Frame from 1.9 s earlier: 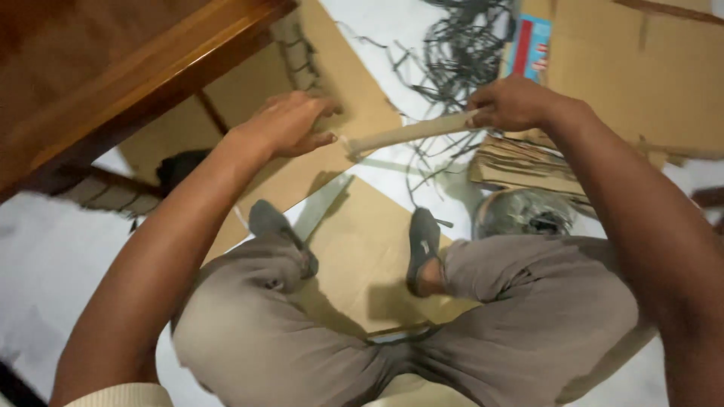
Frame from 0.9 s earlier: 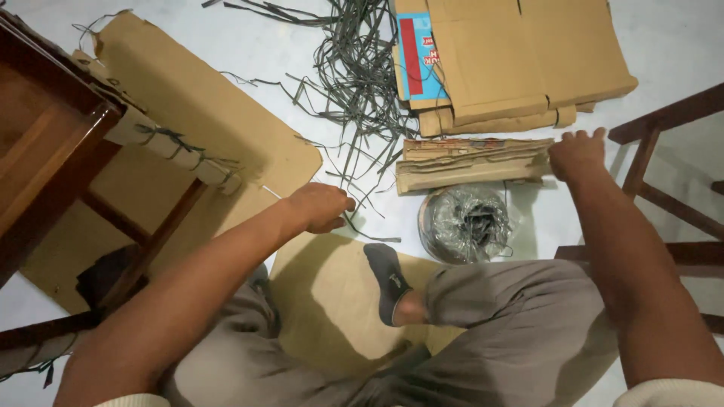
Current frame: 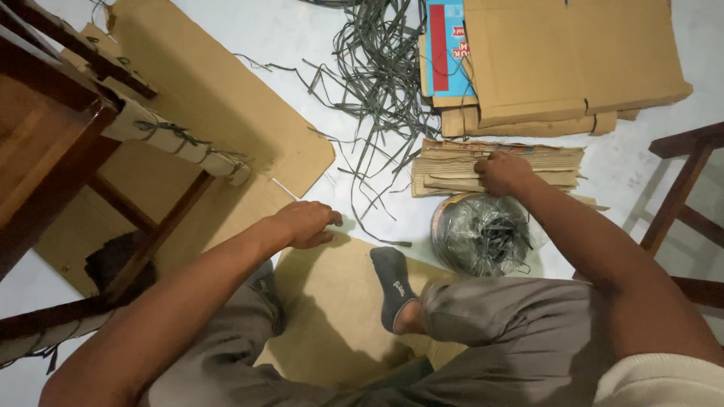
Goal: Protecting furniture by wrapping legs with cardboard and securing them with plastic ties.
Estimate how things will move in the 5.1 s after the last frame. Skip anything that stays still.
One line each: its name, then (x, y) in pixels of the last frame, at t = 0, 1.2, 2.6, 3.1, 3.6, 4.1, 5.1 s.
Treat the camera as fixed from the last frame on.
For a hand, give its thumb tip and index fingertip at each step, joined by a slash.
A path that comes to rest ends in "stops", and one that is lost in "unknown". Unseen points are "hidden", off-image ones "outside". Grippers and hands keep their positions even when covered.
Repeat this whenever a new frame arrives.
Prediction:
long folded cardboard strip: (503, 162) (460, 132) (217, 228) (208, 228) (201, 227) (198, 222) (185, 230)
left hand: (329, 239)/(337, 225) (317, 237)/(325, 222) (215, 257)/(201, 238) (196, 255)/(183, 240) (181, 257)/(174, 249) (175, 254)/(162, 240) (200, 229)/(188, 211)
right hand: (482, 185)/(480, 173) (479, 145)/(483, 132) (260, 219)/(256, 208) (231, 213)/(235, 198) (224, 201)/(213, 191) (229, 193)/(204, 188) (288, 181)/(272, 166)

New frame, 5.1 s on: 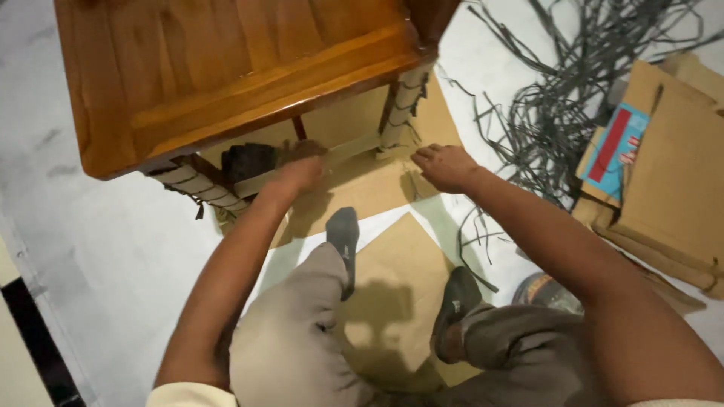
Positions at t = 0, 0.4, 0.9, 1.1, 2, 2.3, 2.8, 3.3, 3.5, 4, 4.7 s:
thin black plastic tie: hidden hidden (477, 203) (481, 203) (480, 187) (445, 192) (392, 186) (381, 168) (382, 162) (380, 164) (370, 134)
left hand: (325, 171)/(324, 151) (406, 172)/(406, 161) (406, 192)/(411, 185) (400, 201)/(402, 194) (372, 154)/(368, 122) (373, 149)/(368, 123) (373, 152)/(365, 141) (378, 156)/(366, 139) (378, 157)/(368, 137) (375, 134)/(363, 126) (367, 139)/(369, 136)
right hand: (422, 177)/(415, 156) (500, 161)/(502, 154) (498, 192)/(495, 191) (500, 192)/(500, 194) (483, 163)/(483, 160) (441, 165)/(437, 166) (390, 179)/(389, 182) (382, 154)/(377, 154) (384, 151)/(383, 154) (379, 152)/(375, 160) (376, 121)/(376, 112)

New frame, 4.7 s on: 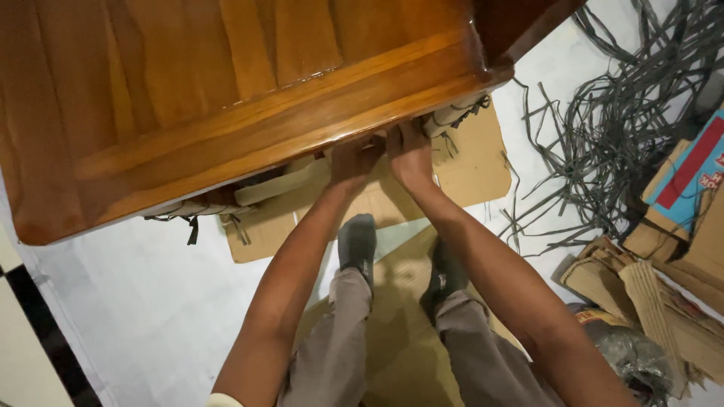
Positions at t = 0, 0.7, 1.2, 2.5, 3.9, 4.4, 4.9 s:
thin black plastic tie: (385, 140) (403, 155) (391, 158) (397, 165) (391, 162) (397, 156) (399, 159)
left hand: (381, 146)/(383, 141) (388, 143)/(390, 140) (383, 146)/(383, 141) (388, 151)/(380, 142) (391, 156)/(393, 151) stops
right hand: (393, 126)/(394, 115) (417, 157)/(408, 167) (386, 170)/(382, 155) (397, 179)/(398, 182) (397, 171)/(396, 164) (404, 165)/(402, 155) (406, 167)/(409, 165)

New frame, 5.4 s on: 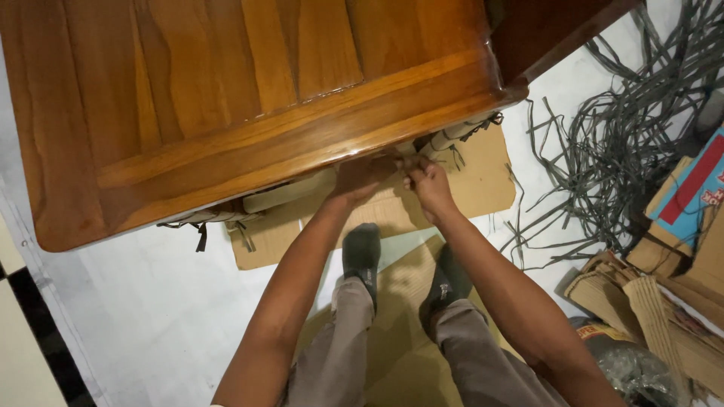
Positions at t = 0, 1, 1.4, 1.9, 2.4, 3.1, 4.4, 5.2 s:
left hand: (396, 162)/(396, 154) (389, 155)/(385, 143) (388, 152)/(383, 139) (385, 150)/(377, 137) (384, 151)/(376, 140) (388, 161)/(387, 151) (390, 165)/(389, 161) (391, 167)/(385, 163)
right hand: (406, 166)/(399, 161) (402, 175)/(397, 164) (401, 178)/(403, 182) (402, 180)/(401, 182) (406, 175)/(405, 173) (396, 166)/(391, 159) (398, 165)/(401, 154) (397, 164)/(400, 158)

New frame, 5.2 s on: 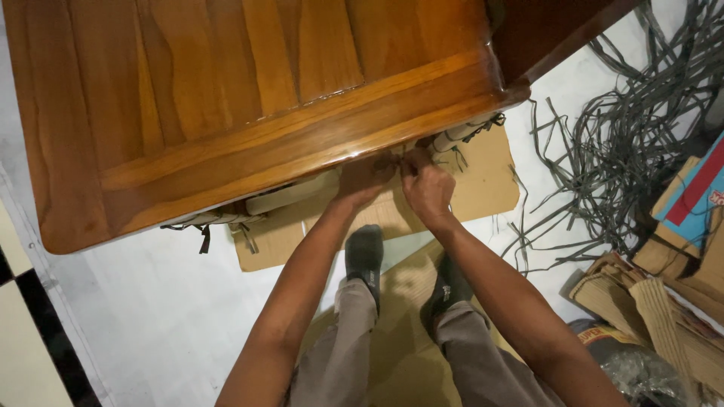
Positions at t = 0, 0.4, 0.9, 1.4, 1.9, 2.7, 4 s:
left hand: (397, 166)/(391, 161) (396, 166)/(394, 161) (394, 162)/(393, 158) (394, 168)/(392, 157) (392, 163)/(391, 156) (391, 159)/(393, 150) (425, 194)/(445, 182)
right hand: (403, 163)/(406, 157) (404, 165)/(404, 157) (404, 171)/(401, 161) (402, 169)/(396, 163) (406, 172)/(404, 166) (414, 176)/(412, 177) (482, 189)/(481, 188)

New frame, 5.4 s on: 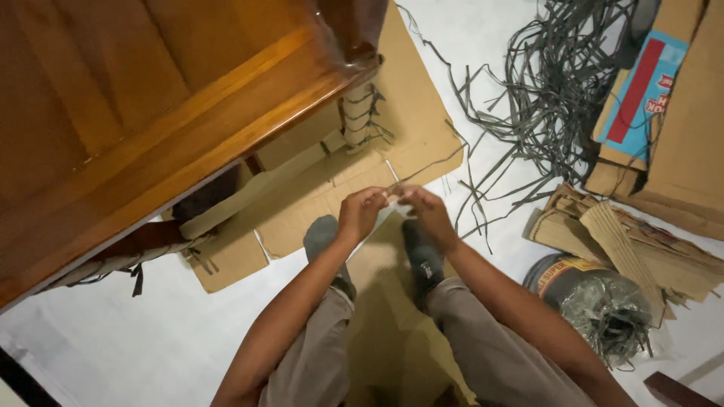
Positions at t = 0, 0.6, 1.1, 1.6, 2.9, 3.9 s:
long folded cardboard strip: (264, 184) (264, 184) (264, 184) (277, 196) (283, 189) (283, 187)
thin black plastic tie: (416, 175) (384, 188) (350, 196) (330, 206) (310, 179) (317, 178)
left hand: (384, 196)/(387, 194) (378, 227)/(384, 230) (304, 198)/(302, 188) (300, 173)/(292, 166) (295, 177)/(293, 171) (313, 194)/(300, 175)
right hand: (407, 194)/(396, 191) (396, 179)/(379, 183) (354, 203)/(345, 206) (320, 190)/(318, 192) (311, 142)/(312, 133) (316, 185)/(312, 185)

